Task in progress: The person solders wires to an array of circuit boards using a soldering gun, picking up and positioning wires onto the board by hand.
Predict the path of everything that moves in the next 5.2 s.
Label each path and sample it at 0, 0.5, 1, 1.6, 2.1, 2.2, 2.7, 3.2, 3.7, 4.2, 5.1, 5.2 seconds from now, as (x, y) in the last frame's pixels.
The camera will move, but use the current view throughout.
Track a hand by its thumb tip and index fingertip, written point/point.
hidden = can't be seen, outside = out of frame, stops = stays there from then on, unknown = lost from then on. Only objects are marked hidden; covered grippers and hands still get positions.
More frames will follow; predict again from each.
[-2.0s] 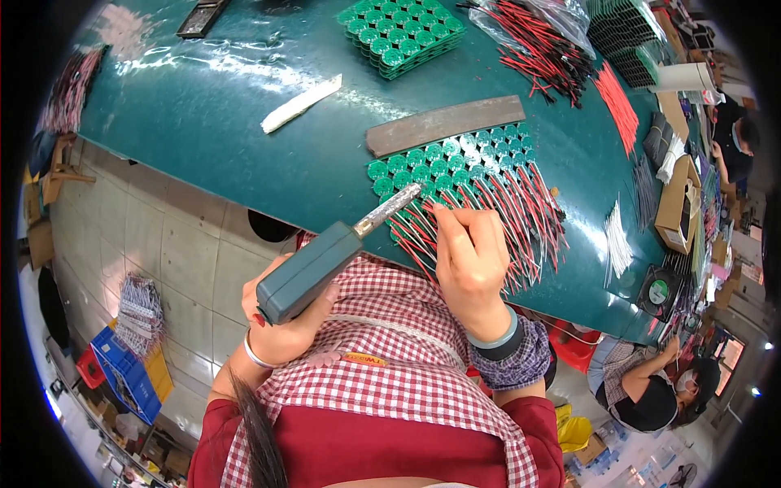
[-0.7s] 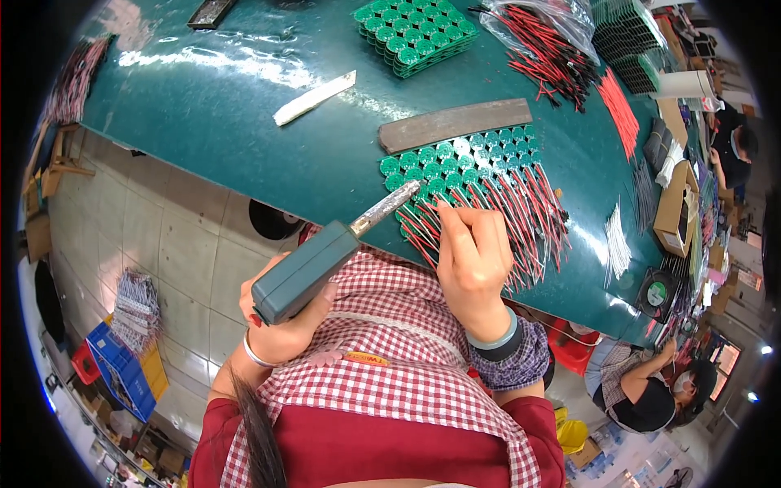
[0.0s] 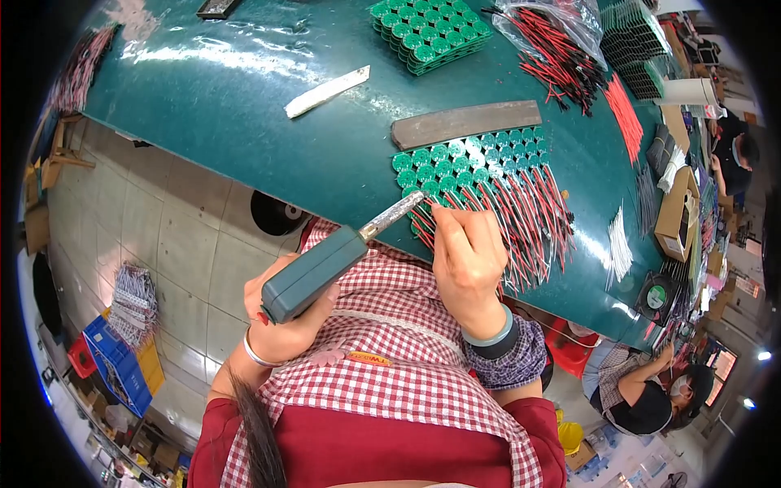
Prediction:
dark green soldering gun: (323, 266) (328, 265) (322, 265) (316, 257) (312, 259) (314, 260) (325, 263) (319, 266) (314, 256) (296, 226) (354, 174) (359, 168)
short white wire: hidden hidden hidden (492, 247) (437, 213) (426, 204) (426, 203) (425, 203) (435, 206) hidden hidden hidden
left hand: (331, 292)/(325, 272) (333, 287)/(328, 273) (331, 290)/(326, 269) (328, 284)/(320, 260) (325, 286)/(317, 266) (326, 285)/(318, 265) (333, 287)/(326, 272) (330, 289)/(324, 273) (330, 287)/(321, 267) (315, 253)/(302, 227) (377, 216)/(361, 185) (382, 213)/(367, 184)

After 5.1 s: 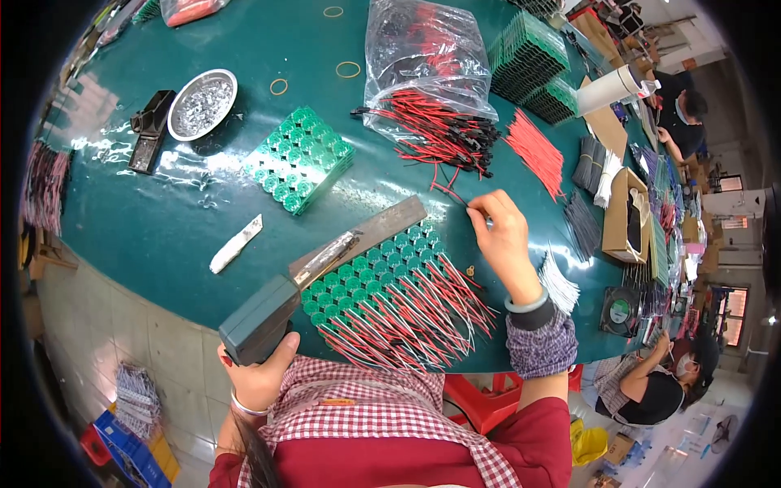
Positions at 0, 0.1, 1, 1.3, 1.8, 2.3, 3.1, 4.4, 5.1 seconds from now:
dark green soldering gun: (271, 310) (274, 305) (327, 299) (343, 303) (350, 309) (348, 315) (351, 311) (323, 308) (320, 312)
red and black connector wire: (454, 192) (455, 200) (436, 250) (435, 252) (434, 256) (433, 256) (433, 255) (453, 272) hidden
red and black connector wire: hidden hidden (451, 181) (451, 181) (451, 181) (451, 181) (451, 181) (444, 187) (431, 252)
left hand: (294, 339)/(279, 316) (298, 336)/(284, 314) (343, 328)/(333, 303) (355, 326)/(349, 306) (358, 328)/(353, 310) (355, 331)/(350, 315) (358, 328)/(352, 310) (341, 326)/(331, 301) (337, 331)/(325, 309)
right hand: (472, 210)/(475, 208) (474, 222)/(477, 217) (445, 259)/(446, 252) (444, 262)/(444, 254) (446, 267)/(443, 255) (446, 268)/(442, 255) (441, 260)/(444, 254) (454, 196)/(451, 187) (445, 263)/(440, 252)

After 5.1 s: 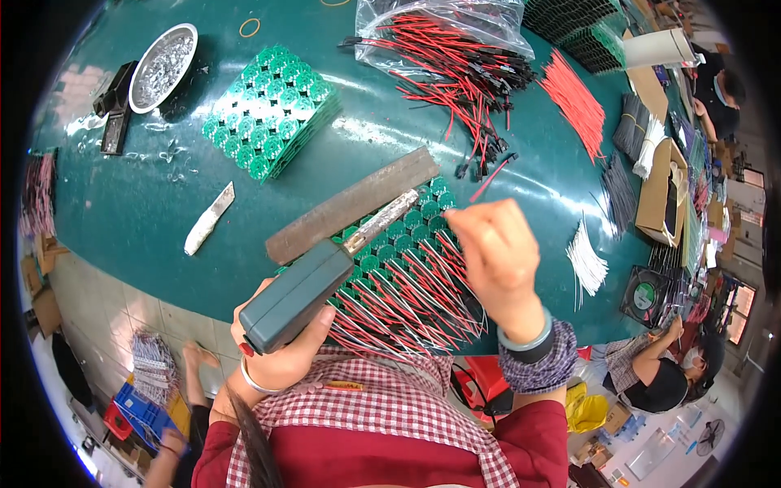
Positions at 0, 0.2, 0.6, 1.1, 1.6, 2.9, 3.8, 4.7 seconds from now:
dark green soldering gun: (307, 288) (317, 296) (329, 296) (331, 299) (325, 302) (306, 301) (305, 308) (320, 310)
red and black connector wire: (445, 213) (436, 228) (435, 226) (433, 223) (431, 223) (460, 243) hidden hidden
red and black connector wire: (492, 178) (492, 178) (492, 178) (492, 178) (492, 178) (467, 191) (420, 249) (414, 242)
left hand: (328, 310)/(313, 284) (331, 319)/(321, 294) (338, 318)/(329, 299) (338, 319)/(329, 302) (336, 322)/(324, 302) (324, 322)/(314, 299) (320, 332)/(310, 309) (328, 330)/(320, 318)
right hand: (462, 226)/(457, 214) (447, 239)/(445, 228) unknown

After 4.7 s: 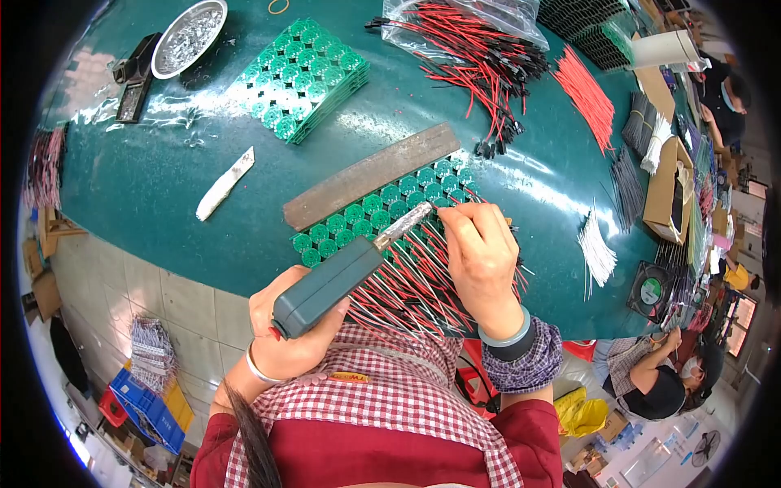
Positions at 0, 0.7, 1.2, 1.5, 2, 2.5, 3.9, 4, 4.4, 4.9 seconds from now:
dark green soldering gun: (336, 281) (334, 279) (336, 278) (330, 281) (335, 280) (331, 282) (320, 276) (317, 272) (315, 271) (308, 272)
red and black connector wire: hidden hidden hidden hidden hidden hidden (498, 144) (511, 161) (527, 174) (506, 166)
left hand: (342, 302)/(336, 289) (342, 300)/(335, 284) (343, 300)/(335, 287) (337, 301)/(329, 286) (341, 302)/(336, 287) (340, 300)/(332, 289) (334, 297)/(324, 278) (330, 296)/(322, 276) (331, 295)/(322, 276) (325, 299)/(316, 275)
right hand: (450, 224)/(448, 210) (450, 217)/(451, 208) (450, 216)/(451, 206) (451, 216)/(450, 207) (449, 214)/(450, 207) (448, 213)/(451, 207) (501, 164)/(504, 156) (517, 178)/(522, 177) (534, 181)/(545, 176) (514, 176)/(519, 171)

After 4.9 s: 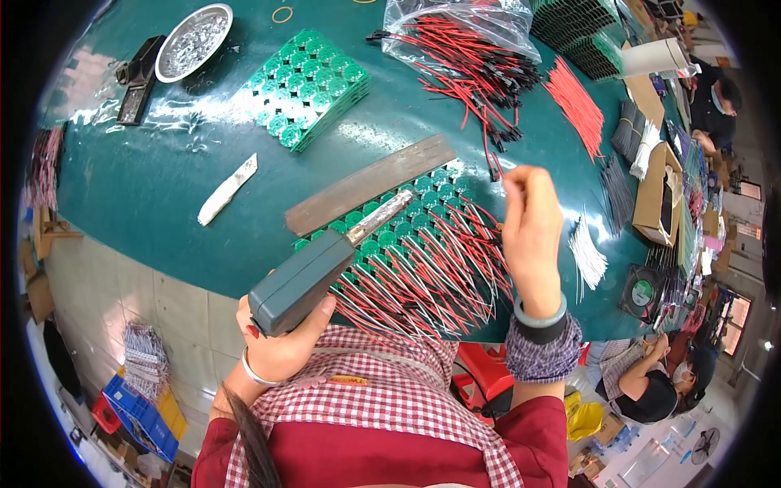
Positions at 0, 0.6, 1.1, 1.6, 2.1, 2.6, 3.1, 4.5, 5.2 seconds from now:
dark green soldering gun: (311, 276) (316, 288) (324, 293) (316, 293) (321, 294) (312, 294) (317, 295) (295, 286) (307, 301)
red and black connector wire: (502, 174) (421, 222) (419, 221) (419, 220) (418, 221) (417, 219) hidden hidden hidden
red and black connector wire: (508, 185) (508, 185) (508, 185) (508, 185) (508, 185) (508, 185) (508, 185) (414, 224) (400, 228)
left hand: (328, 302)/(319, 279) (328, 311)/(322, 293) (330, 313)/(322, 300) (325, 314)/(318, 299) (328, 315)/(321, 300) (324, 318)/(317, 299) (326, 316)/(319, 301) (315, 313)/(304, 290) (316, 320)/(309, 306)
right hand: (509, 184)/(514, 179) (433, 232)/(431, 223) stops

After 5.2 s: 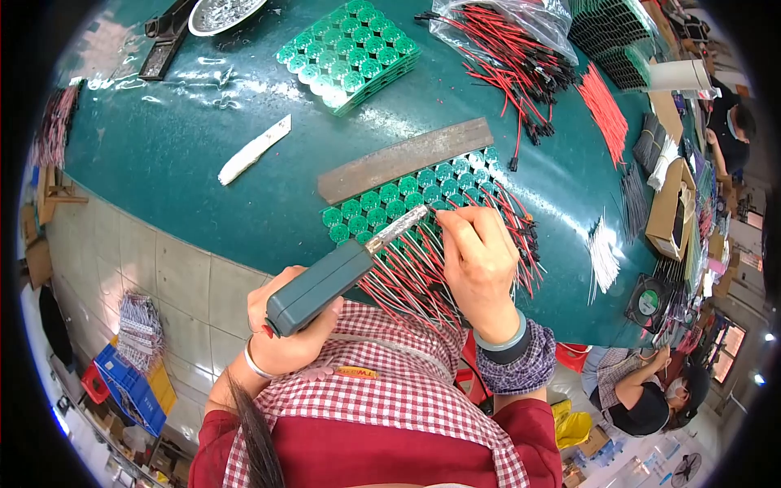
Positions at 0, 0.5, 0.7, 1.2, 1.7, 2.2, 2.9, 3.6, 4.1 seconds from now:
dark green soldering gun: (327, 281) (319, 283) (321, 280) (330, 279) (317, 281) (313, 273) (307, 269) (318, 287) (315, 287)
red and black connector wire: (517, 143) (517, 143) (517, 143) (517, 143) (517, 143) (516, 139) (461, 192) (421, 216) (422, 214)
left hand: (335, 301)/(329, 285) (330, 304)/(325, 287) (332, 303)/(328, 285) (336, 299)/(330, 284) (333, 303)/(324, 284) (331, 297)/(324, 275) (324, 298)/(316, 277) (326, 307)/(320, 289) (325, 307)/(317, 292)
right hand: (450, 227)/(447, 214) (448, 226)/(447, 214) (448, 225)/(447, 213) (448, 221)/(449, 210) (447, 221)/(448, 210) (526, 139)/(532, 138) (480, 200)/(474, 189) (436, 227)/(431, 216) (435, 229)/(431, 216)

